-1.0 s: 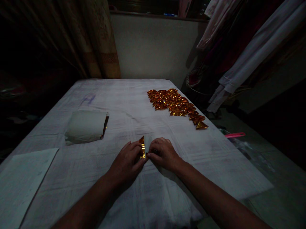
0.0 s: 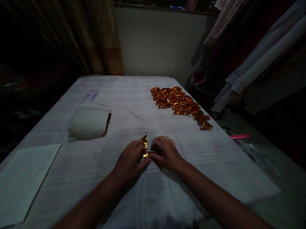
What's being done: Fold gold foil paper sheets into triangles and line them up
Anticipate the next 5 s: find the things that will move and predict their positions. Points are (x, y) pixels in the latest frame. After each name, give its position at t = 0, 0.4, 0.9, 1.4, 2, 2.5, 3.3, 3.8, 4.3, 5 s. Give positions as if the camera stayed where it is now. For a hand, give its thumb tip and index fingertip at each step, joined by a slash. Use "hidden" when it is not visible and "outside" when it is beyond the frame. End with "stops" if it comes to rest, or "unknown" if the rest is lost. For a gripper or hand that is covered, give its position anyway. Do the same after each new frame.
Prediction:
left hand: (148, 158)/(147, 157) (148, 157)/(147, 156) (146, 158)/(148, 153) (142, 151)/(148, 152) (144, 158)/(147, 156) (146, 161)/(153, 152) (142, 161)/(151, 152) (143, 160)/(150, 153) (143, 161)/(148, 159) (131, 150)/(132, 151)
right hand: (149, 155)/(152, 151) (153, 150)/(153, 150) (161, 141)/(156, 142) (158, 143)/(154, 140) (154, 150)/(152, 148) (153, 149)/(153, 149) (155, 146)/(154, 145) (151, 148)/(153, 146) (153, 147)/(150, 145) (152, 148)/(148, 146)

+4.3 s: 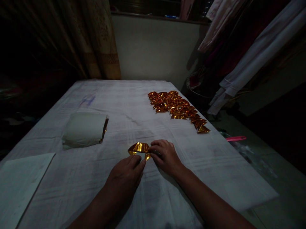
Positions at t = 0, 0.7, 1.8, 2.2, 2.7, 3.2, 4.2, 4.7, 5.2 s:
folded gold foil piece: (140, 151) (139, 152) (140, 152) (141, 148) (142, 148) (139, 149) (139, 144) (142, 137) (142, 137)
left hand: (141, 168)/(147, 166) (128, 157)/(130, 159) (130, 156)/(133, 157) (133, 152)/(132, 156) (134, 149)/(130, 154) (133, 148)/(131, 154) (136, 158)/(140, 145) (137, 139)/(141, 136) (134, 140)/(138, 138)
right hand: (151, 153)/(148, 151) (151, 154)/(146, 152) (150, 156)/(146, 157) (151, 150)/(150, 153) (152, 149)/(149, 148) (145, 163)/(141, 145) (141, 165)/(138, 144) (142, 149)/(141, 134) (148, 149)/(146, 136)

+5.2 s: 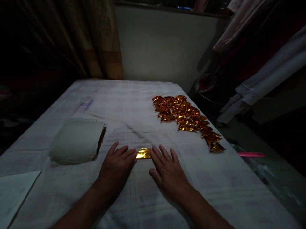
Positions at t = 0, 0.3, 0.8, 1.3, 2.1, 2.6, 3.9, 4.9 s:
left hand: (134, 158)/(140, 154) (134, 158)/(141, 154) (132, 155)/(137, 156) (132, 153)/(134, 153) (133, 153)/(133, 156) (133, 153)/(133, 156) (137, 157)/(135, 163) (137, 158)/(136, 159)
right hand: (151, 168)/(149, 151) (143, 172)/(140, 155) (155, 158)/(152, 151) (154, 152)/(149, 150) (152, 153)/(150, 147) (154, 152)/(148, 150) (153, 153)/(147, 153) (156, 153)/(153, 151)

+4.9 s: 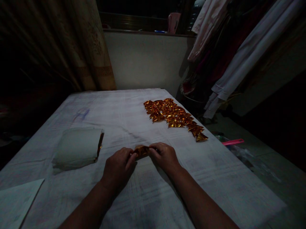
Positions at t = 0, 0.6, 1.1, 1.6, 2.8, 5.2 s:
folded gold foil piece: (142, 151) (175, 133) (182, 129) (179, 131) (180, 128) (181, 128)
right hand: (151, 149)/(148, 148) (185, 133)/(184, 132) (192, 128)/(191, 127) (190, 129)/(188, 128) (182, 132)/(179, 129) (170, 138)/(165, 137)

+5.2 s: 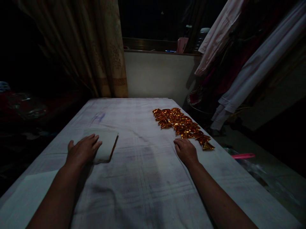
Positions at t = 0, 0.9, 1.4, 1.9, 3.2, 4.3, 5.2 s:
gold foil sheet with white backing: hidden (136, 154) (147, 159) (147, 162) stops
right hand: (177, 144)/(173, 143) (177, 144)/(173, 142) (177, 144)/(172, 142) (155, 181)/(152, 166) (153, 176)/(151, 167) (154, 158)/(155, 161) (155, 157)/(154, 156)

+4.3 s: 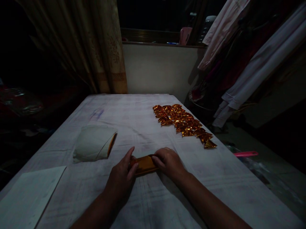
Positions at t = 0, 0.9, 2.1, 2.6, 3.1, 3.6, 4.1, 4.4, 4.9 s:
gold foil sheet with white backing: (144, 165) (145, 163) (147, 160) stops
left hand: (135, 163)/(135, 148) (138, 160)/(136, 159) (140, 155)/(138, 160) (140, 154)/(138, 160) (138, 154)/(136, 160) (137, 155)/(138, 155) (143, 159)/(140, 160) stops
right hand: (154, 156)/(155, 159) (154, 155)/(154, 154) (156, 153)/(153, 147) (157, 152)/(152, 149) (157, 151)/(152, 149) (157, 153)/(153, 152) (159, 151)/(153, 150) (149, 167)/(144, 169) (147, 166)/(151, 169)

